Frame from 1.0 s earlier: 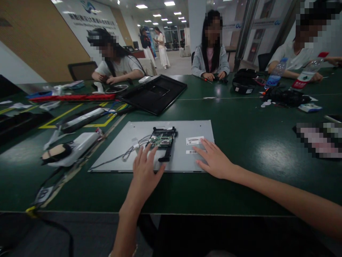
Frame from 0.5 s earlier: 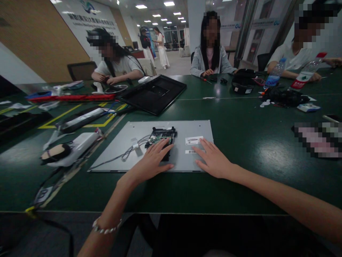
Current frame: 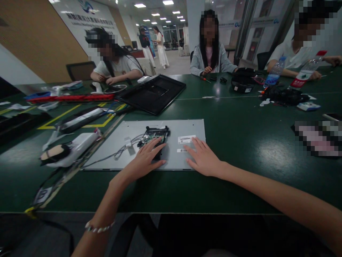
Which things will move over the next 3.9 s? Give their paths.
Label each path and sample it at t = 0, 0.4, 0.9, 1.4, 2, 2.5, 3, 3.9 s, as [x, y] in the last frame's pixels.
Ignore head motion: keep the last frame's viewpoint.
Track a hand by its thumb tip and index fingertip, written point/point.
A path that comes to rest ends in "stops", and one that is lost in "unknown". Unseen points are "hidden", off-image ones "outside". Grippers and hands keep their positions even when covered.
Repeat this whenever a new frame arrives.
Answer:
circuit board in black bracket: [154, 138] [154, 138] [142, 131] [145, 130] [147, 128] stops
strip of white tape: [130, 148] [130, 148] [130, 148] [130, 148] [130, 148] [123, 142] [117, 137] hidden
left hand: [165, 161]/[166, 145] [160, 158]/[165, 145] [154, 141]/[156, 133] [149, 127]/[150, 120] [150, 121]/[152, 119] [131, 126]/[131, 123] [119, 132]/[119, 130] [143, 119]/[144, 118]

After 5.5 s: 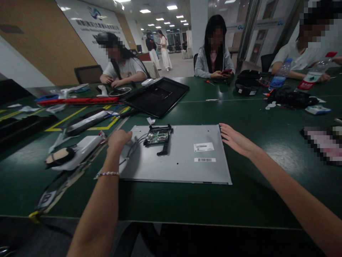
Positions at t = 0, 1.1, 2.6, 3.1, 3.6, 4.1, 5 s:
gray LCD panel: [173, 151] [194, 153] [218, 155] [220, 156] stops
circuit board in black bracket: [158, 136] [158, 136] [158, 136] [158, 136] [206, 140] [217, 148] [221, 154]
left hand: [132, 133]/[127, 138] [151, 133]/[143, 138] [169, 136]/[164, 141] [172, 133]/[166, 136] [196, 152]/[195, 127] [205, 159]/[207, 131] [176, 128]/[170, 120]
right hand: [222, 127]/[218, 123] [238, 121]/[238, 116] [257, 129]/[261, 119] [249, 136]/[249, 129] stops

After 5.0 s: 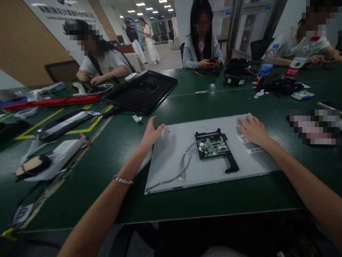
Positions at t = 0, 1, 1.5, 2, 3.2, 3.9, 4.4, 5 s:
left hand: [164, 124]/[157, 116] [171, 129]/[165, 120] [176, 133]/[171, 124] [177, 134]/[174, 125] [140, 125]/[143, 116] [135, 122]/[138, 124] [135, 127]/[134, 128] [135, 123]/[136, 124]
right hand: [239, 127]/[239, 119] [240, 128]/[240, 121] [240, 128]/[241, 121] [239, 127]/[241, 119] [224, 137]/[217, 123] stops

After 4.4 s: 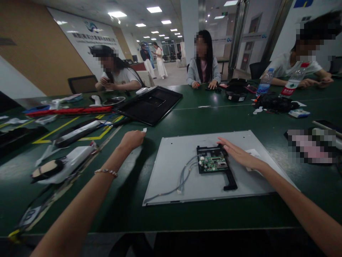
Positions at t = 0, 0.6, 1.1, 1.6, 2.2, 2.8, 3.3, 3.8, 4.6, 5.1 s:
left hand: [143, 137]/[142, 138] [144, 133]/[144, 135] [144, 134]/[146, 132] unknown

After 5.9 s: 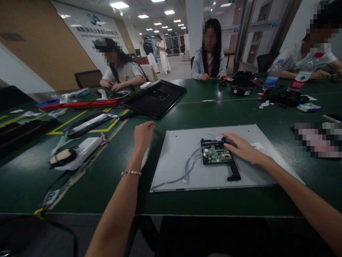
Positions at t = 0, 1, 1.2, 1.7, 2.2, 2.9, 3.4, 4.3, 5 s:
gray LCD panel: [218, 156] [218, 156] [218, 156] [218, 156] [218, 156] [218, 156] [218, 156] [218, 156] [208, 154]
strip of white tape: hidden [206, 160] [207, 160] [200, 163] [196, 158] [192, 160] [190, 157] [193, 161] [153, 159]
left hand: [153, 125]/[156, 123] [203, 171]/[203, 153] [201, 174]/[203, 156] [190, 165]/[196, 161] [190, 171]/[185, 155] [188, 171]/[187, 157] [190, 172]/[195, 160] [193, 166]/[194, 159] [192, 164]/[193, 155]
right hand: [226, 145]/[220, 133] [208, 178]/[203, 159] [212, 166]/[211, 162] [208, 169]/[207, 166] [202, 160]/[198, 162] [199, 164]/[195, 164] [198, 166]/[195, 167] [247, 174]/[238, 156] [257, 164]/[247, 150]

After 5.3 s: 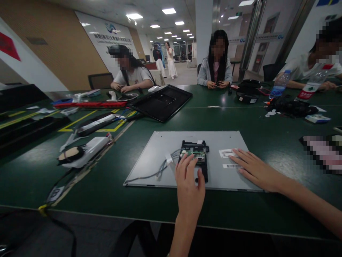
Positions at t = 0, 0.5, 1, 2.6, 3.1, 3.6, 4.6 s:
gray LCD panel: [196, 158] [170, 154] [164, 154] [159, 151] stops
circuit board in black bracket: [194, 154] [194, 154] [158, 150] [151, 136] stops
strip of white tape: [170, 162] [170, 162] [170, 162] [170, 162] [170, 162] [126, 144] hidden
strip of white tape: [199, 142] [199, 142] hidden [157, 127] [137, 135] [134, 136] [147, 123]
left hand: [198, 171]/[199, 161] [197, 173]/[199, 162] [172, 165]/[167, 150] [156, 130]/[157, 129] [140, 134]/[140, 134] [129, 142]/[131, 141] [146, 126]/[147, 125]
right hand: [240, 171]/[230, 157] [203, 169]/[198, 154] [192, 167]/[190, 152] stops

